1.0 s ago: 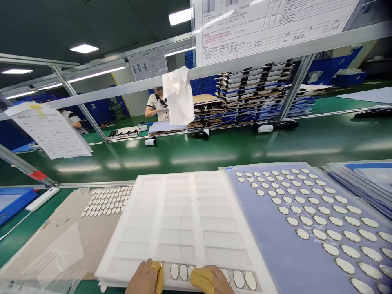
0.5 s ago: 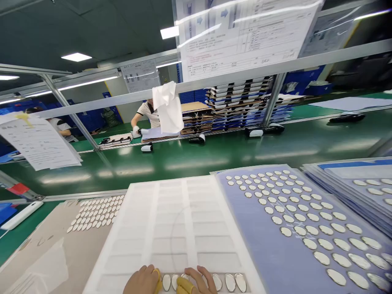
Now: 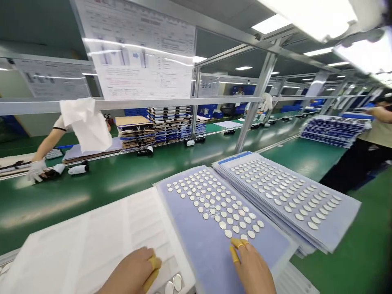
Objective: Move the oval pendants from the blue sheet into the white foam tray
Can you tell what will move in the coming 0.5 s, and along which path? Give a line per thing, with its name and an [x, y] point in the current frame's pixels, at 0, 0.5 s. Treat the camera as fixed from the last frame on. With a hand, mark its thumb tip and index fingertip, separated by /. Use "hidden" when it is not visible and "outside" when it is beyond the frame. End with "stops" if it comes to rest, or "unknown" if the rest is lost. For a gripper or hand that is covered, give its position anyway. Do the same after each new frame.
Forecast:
gold-rimmed oval pendant: [231, 237] [237, 243]
left hand: [151, 267]/[152, 284] [207, 223]/[205, 222]
right hand: [234, 247]/[230, 242] [241, 250]/[237, 249]

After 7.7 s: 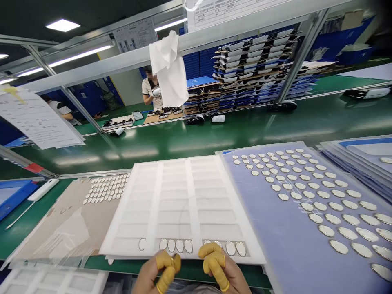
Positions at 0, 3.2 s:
left hand: [171, 269]/[173, 277] [196, 189]/[200, 186]
right hand: [211, 258]/[204, 274] [292, 200]/[287, 200]

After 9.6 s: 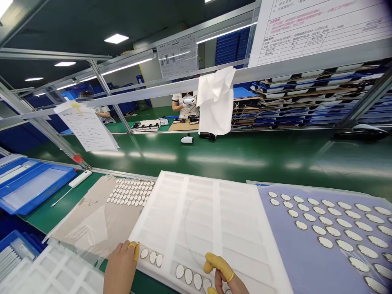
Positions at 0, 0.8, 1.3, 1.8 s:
gold-rimmed oval pendant: [375, 285] [375, 285] outside hidden
gold-rimmed oval pendant: [359, 265] [359, 265] [359, 265] outside

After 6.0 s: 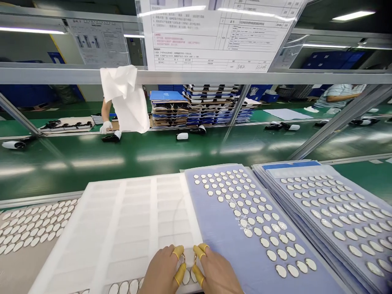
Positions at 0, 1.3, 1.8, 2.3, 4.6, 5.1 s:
gold-rimmed oval pendant: [248, 233] [249, 235] [250, 236] [248, 233] hidden [192, 288]
gold-rimmed oval pendant: [243, 223] [243, 223] [247, 223] [241, 232] [192, 287] [189, 288]
left hand: [177, 263]/[183, 251] [220, 240]/[223, 244] [245, 234]/[245, 230] [231, 236]/[235, 239] [186, 278]/[189, 284] [179, 268]/[179, 278]
right hand: [201, 266]/[194, 261] [248, 234]/[248, 236] [248, 236]/[245, 236] [252, 236]/[247, 236] unknown

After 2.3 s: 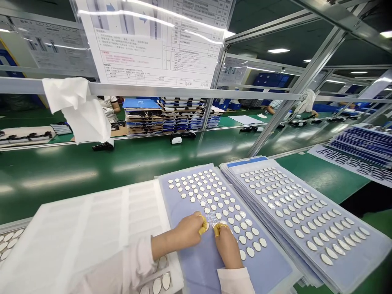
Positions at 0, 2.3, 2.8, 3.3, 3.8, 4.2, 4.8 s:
gold-rimmed oval pendant: [215, 226] hidden [152, 290] [152, 291] [147, 273] [144, 284] [149, 286]
gold-rimmed oval pendant: [206, 226] [152, 289] [152, 293] [151, 293] hidden hidden [148, 290]
left hand: [199, 232]/[202, 234] [146, 282]/[152, 288] [142, 275]/[145, 286] [143, 285]/[150, 293] [139, 271]/[146, 266] [149, 291]/[154, 286] [143, 293]/[148, 273]

